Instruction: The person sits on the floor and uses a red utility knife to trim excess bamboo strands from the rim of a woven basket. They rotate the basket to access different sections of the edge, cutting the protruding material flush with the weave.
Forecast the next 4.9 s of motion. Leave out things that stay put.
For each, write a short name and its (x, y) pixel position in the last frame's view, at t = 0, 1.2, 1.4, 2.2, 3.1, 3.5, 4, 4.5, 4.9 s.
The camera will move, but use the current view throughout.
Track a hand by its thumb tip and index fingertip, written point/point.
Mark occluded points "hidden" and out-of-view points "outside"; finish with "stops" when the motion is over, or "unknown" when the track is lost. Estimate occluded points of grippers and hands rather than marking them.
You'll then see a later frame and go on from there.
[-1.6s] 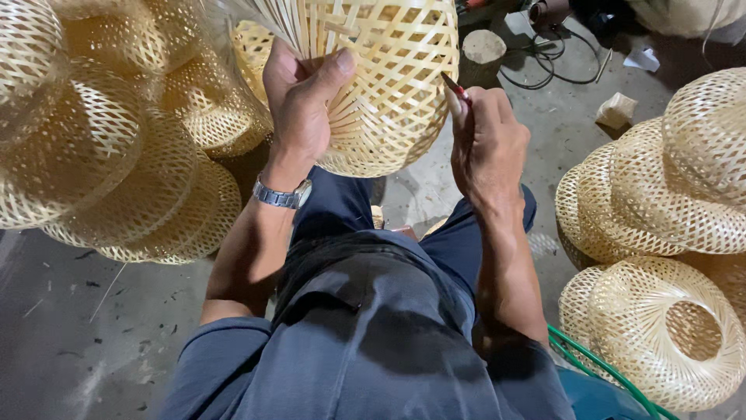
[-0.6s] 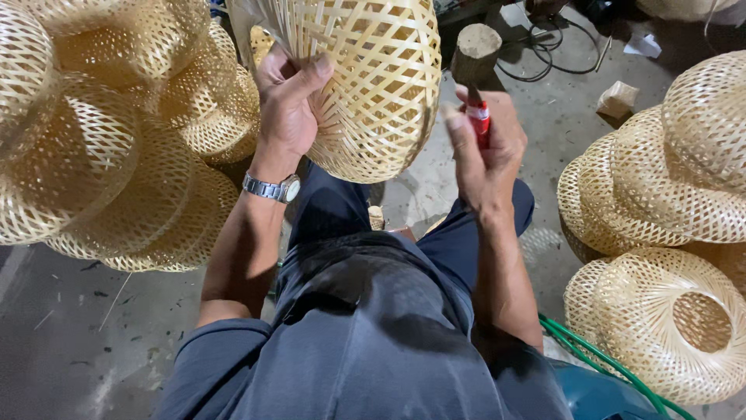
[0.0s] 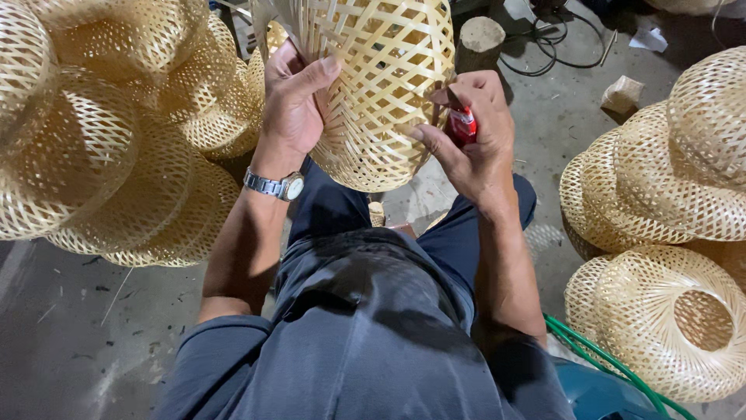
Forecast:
round woven bamboo basket: (361, 72) (354, 68) (357, 69) (363, 75) (356, 81) (353, 79) (349, 80) (346, 82) (319, 76)
knife with red band: (464, 123) (471, 135) (478, 130) (484, 121) (466, 130) (452, 133) (475, 148) (453, 148) (452, 146)
left hand: (331, 66)/(332, 43) (326, 12)/(315, 10) (341, 20)/outside (349, 23)/(357, 9) (360, 33)/(361, 21) (365, 35)/(368, 24) unknown
right hand: (410, 130)/(440, 95) (450, 122)/(446, 117) (453, 112)/(461, 101) (440, 113)/(457, 95) (434, 118)/(456, 94) (430, 122)/(453, 95) (448, 126)/(457, 119) (425, 132)/(436, 117) (421, 136)/(431, 117)

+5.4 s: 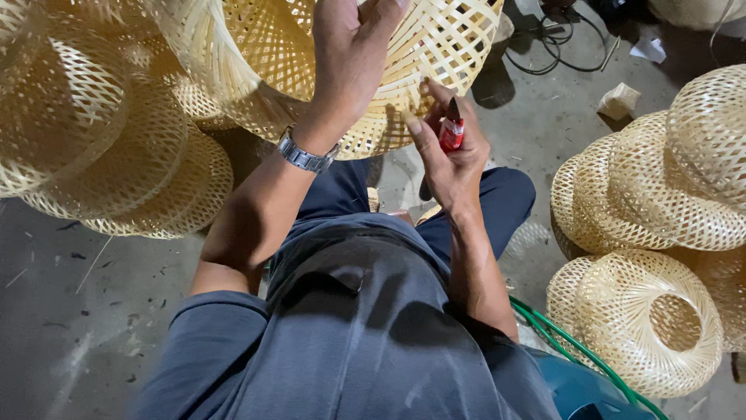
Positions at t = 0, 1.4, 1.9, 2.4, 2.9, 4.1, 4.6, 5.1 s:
round woven bamboo basket: (326, 52) (363, 47) (375, 47) (343, 44) (274, 50) (331, 60) (332, 62) (358, 61)
knife with red band: (450, 134) (497, 128) (508, 107) (478, 110) (434, 179) (476, 107) (476, 110) (522, 118)
left hand: outside/(398, 13) outside outside outside/(365, 14) (405, 24)/outside (404, 4)/(398, 20) (416, 3)/(420, 5) (418, 8)/(423, 5)
right hand: (413, 121)/(435, 87) (476, 109)/(477, 97) (470, 91)/(499, 64) (478, 110)/(487, 78) (454, 99)/(484, 51) (461, 120)/(505, 45) (451, 121)/(482, 52) (555, 65)/(566, 21)

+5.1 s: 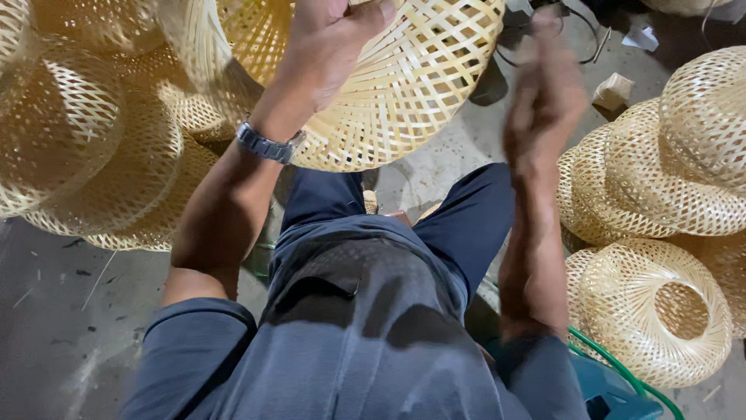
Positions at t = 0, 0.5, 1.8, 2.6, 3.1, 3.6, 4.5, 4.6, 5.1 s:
round woven bamboo basket: (338, 61) (379, 55) (411, 70) (421, 92) (401, 90) (380, 88) (365, 27) (367, 29) (356, 25)
knife with red band: (504, 110) (542, 115) (464, 140) (432, 167) (415, 164) (409, 180) (509, 115) (501, 110) (487, 117)
left hand: (394, 6)/(399, 2) outside (426, 29)/(415, 29) (429, 48)/(419, 47) unknown
right hand: (534, 55)/(541, 11) (517, 96)/(532, 74) (458, 128)/(472, 105) (437, 161)/(425, 157) (432, 138)/(409, 132) (411, 162)/(398, 156) (457, 104)/(488, 72) (447, 103)/(480, 71) (444, 107)/(470, 89)

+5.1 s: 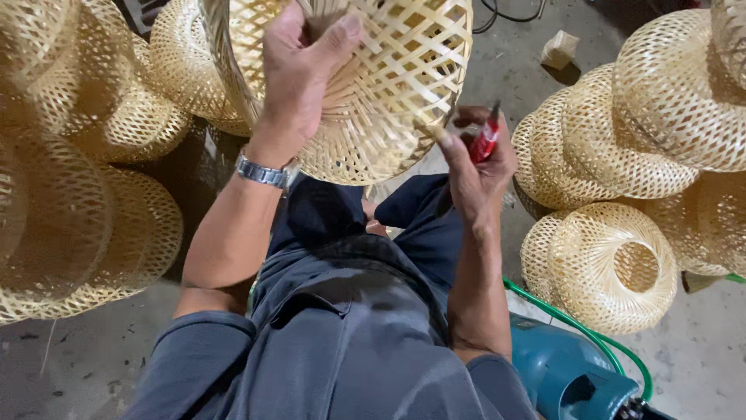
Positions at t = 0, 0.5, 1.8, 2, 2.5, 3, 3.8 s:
round woven bamboo basket: (347, 72) (348, 61) (348, 61) (352, 43) (344, 49) (349, 56) (357, 42)
knife with red band: (484, 141) (490, 140) (489, 137) (492, 150) (467, 153) (476, 137) (486, 131)
left hand: (349, 33)/(345, 32) (374, 46)/(362, 17) outside/(331, 4) (345, 2)/(333, 32) outside/(330, 29) outside/(338, 9) outside
right hand: (440, 134)/(463, 114) (445, 125)/(471, 97) (458, 122)/(473, 99) (465, 133)/(474, 116) (441, 143)/(447, 132) (449, 124)/(461, 102) (454, 117)/(472, 90)

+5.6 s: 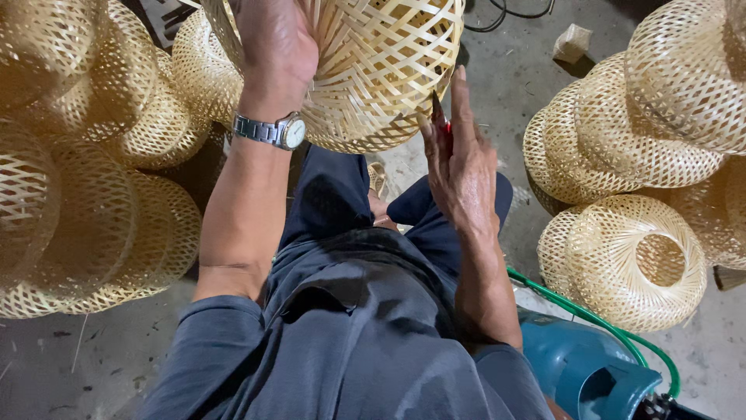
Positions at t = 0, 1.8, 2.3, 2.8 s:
knife with red band: (444, 131) (452, 131) (479, 142) (474, 156)
right hand: (426, 121)/(462, 72) (432, 122)/(445, 95) (450, 118)/(463, 97) (443, 132)/(455, 114)

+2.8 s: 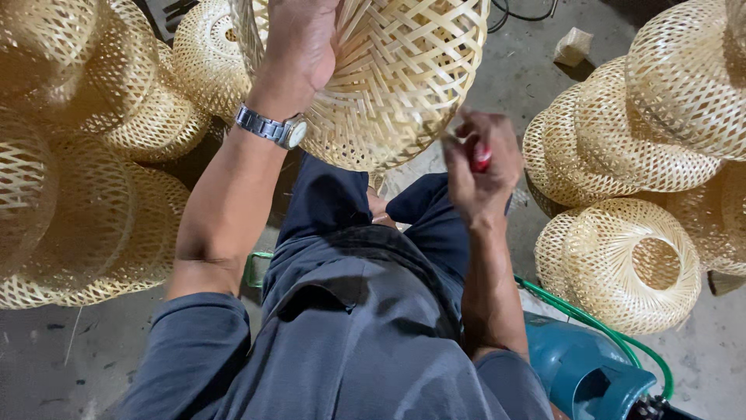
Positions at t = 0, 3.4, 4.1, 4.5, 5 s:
round woven bamboo basket: (367, 58) (403, 66) (416, 54) (420, 57) (426, 57)
knife with red band: (480, 156) (505, 139) (504, 150) (501, 144) (511, 150)
right hand: (450, 131)/(463, 113) (471, 120)/(486, 107) (470, 124)/(494, 110) (459, 122)/(495, 107) (473, 123)/(504, 107)

